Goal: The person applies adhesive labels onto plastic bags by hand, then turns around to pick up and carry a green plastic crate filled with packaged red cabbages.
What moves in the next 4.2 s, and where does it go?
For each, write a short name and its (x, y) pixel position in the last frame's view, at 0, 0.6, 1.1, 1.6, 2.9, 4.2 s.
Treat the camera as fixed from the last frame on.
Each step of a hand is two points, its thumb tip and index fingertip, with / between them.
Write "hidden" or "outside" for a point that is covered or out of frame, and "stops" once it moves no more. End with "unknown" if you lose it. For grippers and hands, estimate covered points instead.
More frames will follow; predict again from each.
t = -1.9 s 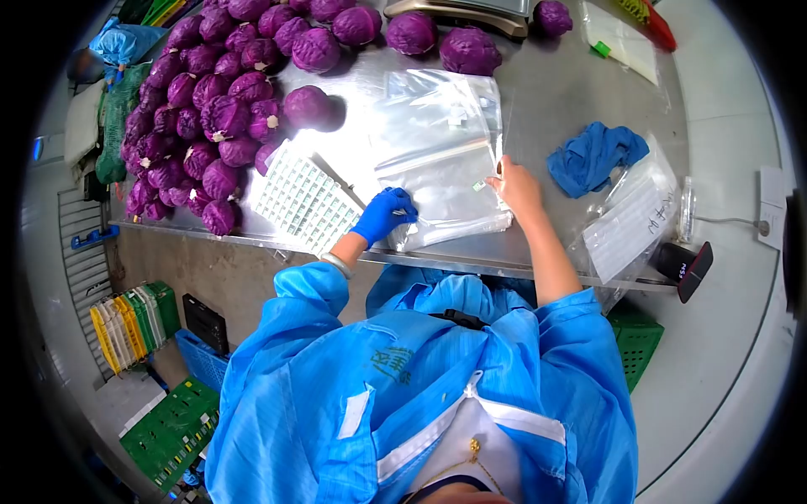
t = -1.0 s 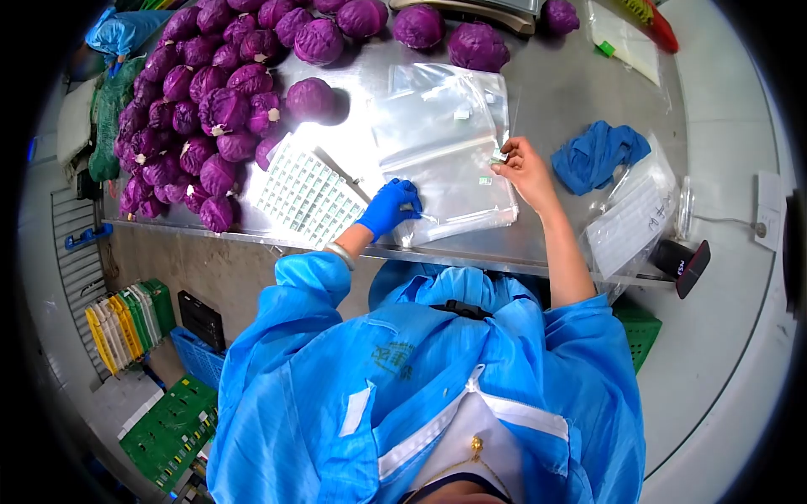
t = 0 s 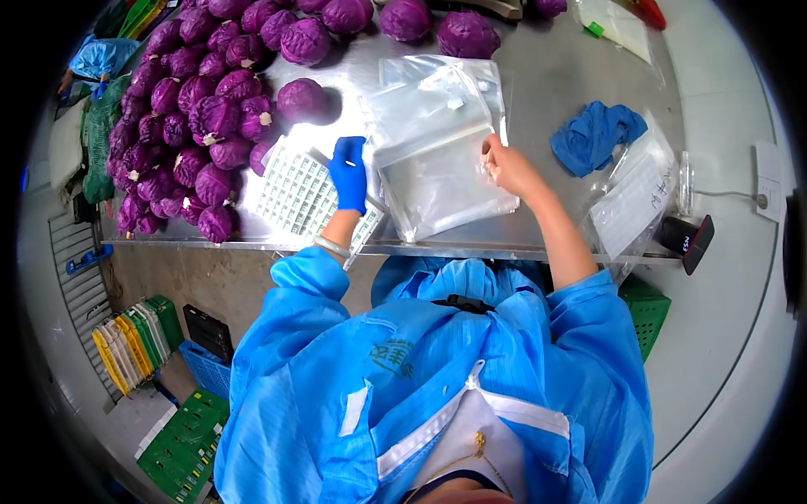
sheet of green and white labels: (309, 195) (314, 205) (356, 226) (372, 229) (374, 223) (339, 183)
stack of clear plastic bags: (444, 170) (413, 161) (413, 161) (413, 161) (413, 161) (444, 165)
left hand: (360, 146)/(365, 143) (336, 120)/(338, 109) (350, 192)/(356, 164) (314, 178)/(316, 173) (331, 145)/(330, 137) (423, 207)/(421, 198)
right hand: (486, 162)/(486, 151) (518, 131)/(530, 120) (383, 190)/(396, 183) (427, 197)/(445, 192) (383, 174)/(392, 166) (488, 160)/(497, 149)

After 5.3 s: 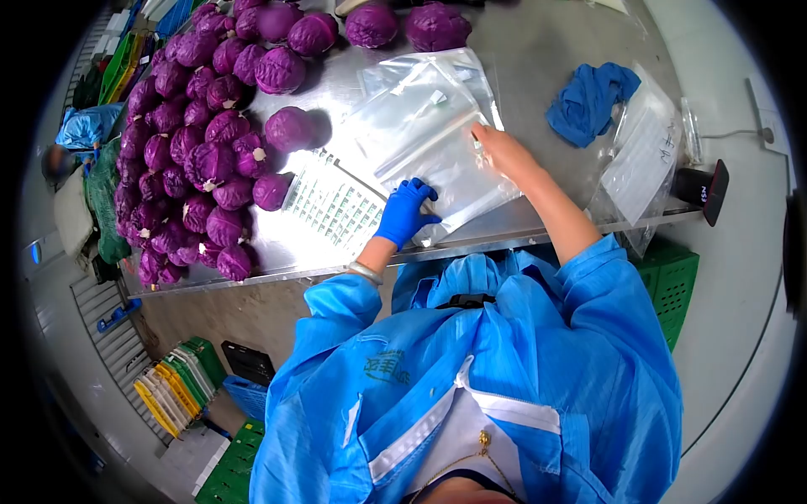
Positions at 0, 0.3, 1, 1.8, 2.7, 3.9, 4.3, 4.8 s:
sheet of green and white labels: (335, 205) (335, 205) (335, 205) (335, 233) (323, 226) (323, 226) (323, 226) (362, 245)
stack of clear plastic bags: (444, 161) (449, 161) (429, 157) (429, 157) (438, 161) (442, 163) (425, 160) (425, 160)
small strip of labels: (479, 147) (488, 127) hidden hidden hidden hidden hidden hidden
left hand: (437, 208)/(432, 194) (386, 170)/(392, 166) (338, 140)/(344, 133) (316, 190)/(315, 174) (431, 213)/(429, 203) (429, 209)/(427, 201) (328, 149)/(333, 141) (374, 217)/(367, 204)
right hand: (480, 148)/(479, 136) (491, 128)/(492, 118) (477, 118)/(489, 105) (360, 205)/(361, 169) (490, 150)/(498, 142) (485, 150)/(486, 134) (501, 125)/(516, 111) (399, 230)/(398, 194)

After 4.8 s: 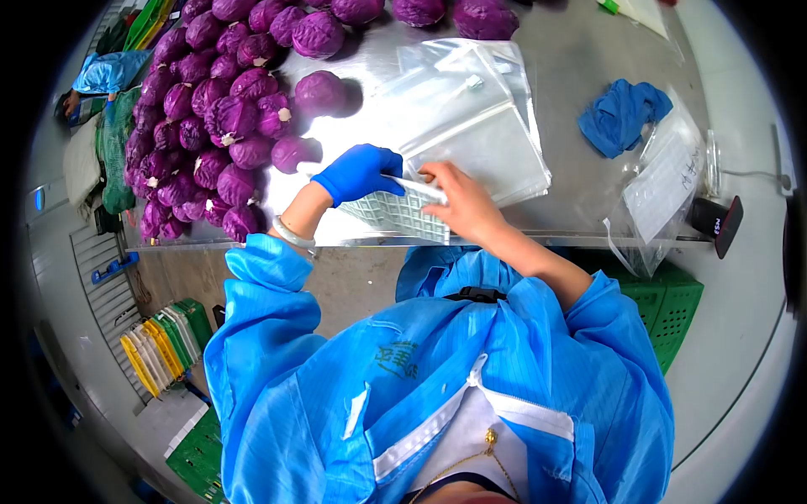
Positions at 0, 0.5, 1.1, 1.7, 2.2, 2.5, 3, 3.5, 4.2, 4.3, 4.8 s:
sheet of green and white labels: (397, 209) (410, 210) (409, 224) (417, 226) (399, 217) (407, 228) (403, 236) (338, 169) stops
small strip of labels: hidden hidden hidden hidden hidden hidden (428, 179) (520, 171) (516, 147) (523, 143) (514, 146)
left hand: (399, 191)/(393, 177) (409, 194)/(407, 184) (414, 201)/(416, 189) (414, 201)/(413, 186) (388, 190)/(386, 180) (397, 199)/(399, 184) (400, 197)/(401, 185) (436, 171)/(438, 161) (449, 189)/(452, 181) (448, 188)/(450, 182) (452, 191)/(456, 177)
right hand: (424, 208)/(429, 171) (455, 181)/(461, 175) (458, 190)/(462, 171) (453, 189)/(465, 180) (452, 191)/(461, 148) (428, 205)/(429, 184) (445, 202)/(436, 193) (511, 153)/(520, 153) (514, 145)/(527, 136) (518, 143)/(532, 133) (526, 134)/(525, 124)

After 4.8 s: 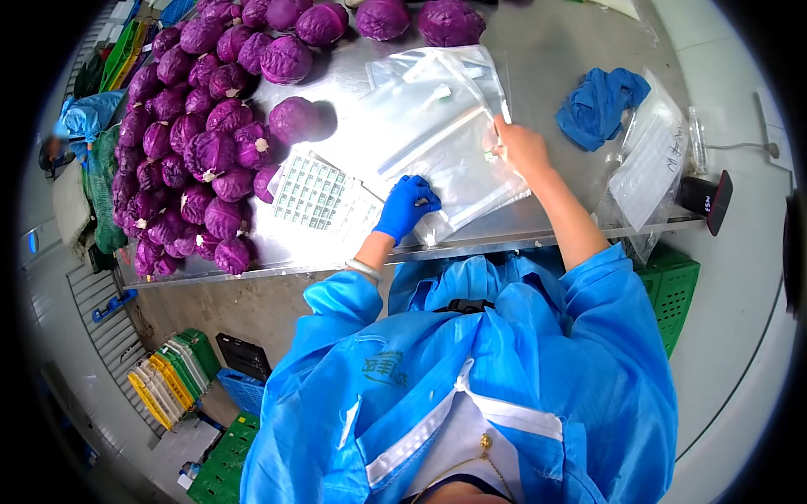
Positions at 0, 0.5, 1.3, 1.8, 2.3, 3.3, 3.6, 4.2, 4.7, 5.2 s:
sheet of green and white labels: (320, 195) (320, 195) (320, 195) (339, 213) (341, 224) (376, 239) (372, 236) (342, 213) stops
stack of clear plastic bags: (450, 159) (449, 158) (446, 162) (428, 159) (428, 159) (428, 159) (428, 159) (428, 159) (446, 158) (450, 160)
small strip of labels: hidden hidden hidden hidden hidden hidden hidden (471, 179) (515, 160) (511, 156)
left hand: (435, 204)/(438, 190) (440, 213)/(438, 198) (428, 199)/(426, 191) (337, 182)/(345, 160) (339, 200)/(332, 190) (317, 170)/(323, 165) (328, 172)/(330, 168) (302, 157)/(296, 134) (414, 181)/(421, 179) (429, 201)/(429, 194)
right hand: (504, 138)/(502, 127) (490, 154)/(489, 139) (494, 137)/(498, 130) (422, 192)/(418, 160) (380, 216)/(385, 192) (434, 201)/(447, 213) (395, 182)/(397, 150) (465, 164)/(471, 158) (503, 139)/(510, 139) (495, 140)/(506, 128)

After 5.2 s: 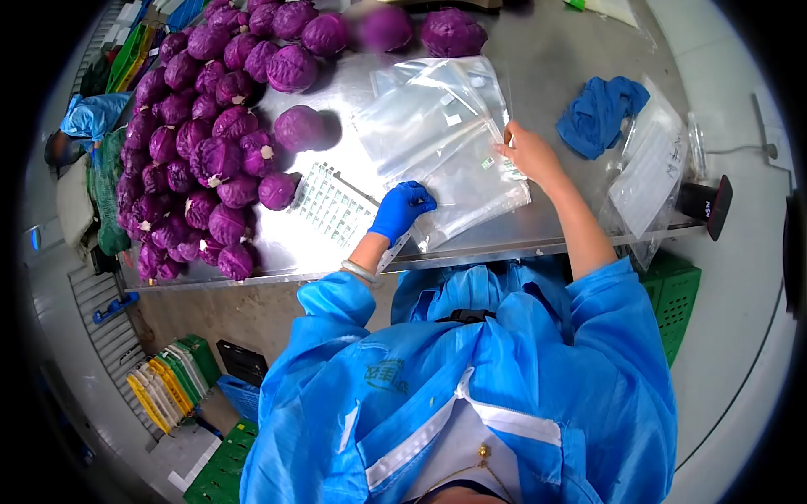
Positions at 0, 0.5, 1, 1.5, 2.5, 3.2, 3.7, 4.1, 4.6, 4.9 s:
sheet of green and white labels: (340, 212) (340, 212) (340, 212) (340, 212) (340, 212) (340, 212) (347, 217) (351, 218) (368, 238) (379, 237)
small strip of labels: (512, 165) (488, 163) (504, 160) (512, 160) (510, 160) hidden hidden hidden hidden hidden
left hand: (431, 209)/(431, 203) (418, 193)/(417, 183) (422, 197)/(425, 188) (425, 195)/(427, 191) (354, 150)/(361, 146) (334, 134)/(341, 129) (307, 174)/(308, 152) (329, 183)/(332, 175) (359, 179)/(350, 183) (355, 173)/(345, 166)
right hand: (496, 150)/(507, 137) (489, 164)/(491, 150) (499, 140)/(505, 135) (507, 143)/(511, 137) (501, 134)/(504, 131) (451, 190)/(450, 166) (372, 219)/(370, 197) (377, 205)/(383, 179) (370, 176)/(381, 173) (383, 183)/(393, 173)

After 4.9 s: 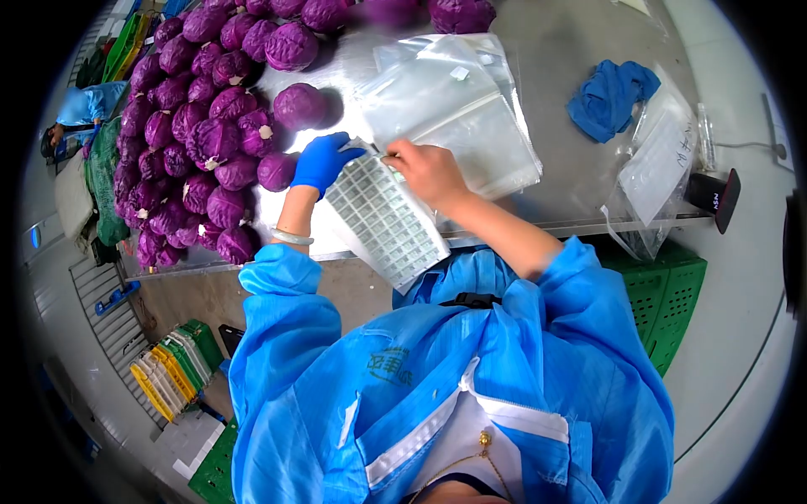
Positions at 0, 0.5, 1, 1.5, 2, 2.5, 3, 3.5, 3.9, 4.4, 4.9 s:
sheet of green and white labels: (385, 217) (357, 197) (357, 197) (357, 197) (357, 197) (365, 204) (420, 211) (409, 222) (402, 226) (394, 241) (331, 201)
small strip of labels: (390, 160) (512, 137) (499, 145) (502, 130) hidden hidden hidden hidden hidden hidden hidden
small strip of labels: hidden hidden hidden hidden hidden hidden hidden hidden hidden (408, 194) (514, 161)
left hand: (358, 151)/(347, 144) (441, 188)/(440, 177) (442, 191)/(439, 176) (349, 128)/(351, 124) (385, 142)/(392, 137) (377, 222)/(389, 204) (414, 191)/(406, 182) (415, 193)/(402, 189) (389, 195)/(388, 190) (391, 198)/(391, 189) (422, 181)/(417, 171)
right hand: (387, 160)/(398, 151) (518, 134)/(530, 127) (501, 142)/(503, 127) (503, 135)/(503, 121) (517, 120)/(527, 105) (587, 117)/(593, 120) (441, 188)/(445, 165) (449, 185)/(460, 177) (457, 191)/(472, 174) (435, 206)/(420, 193) (503, 142)/(510, 141)

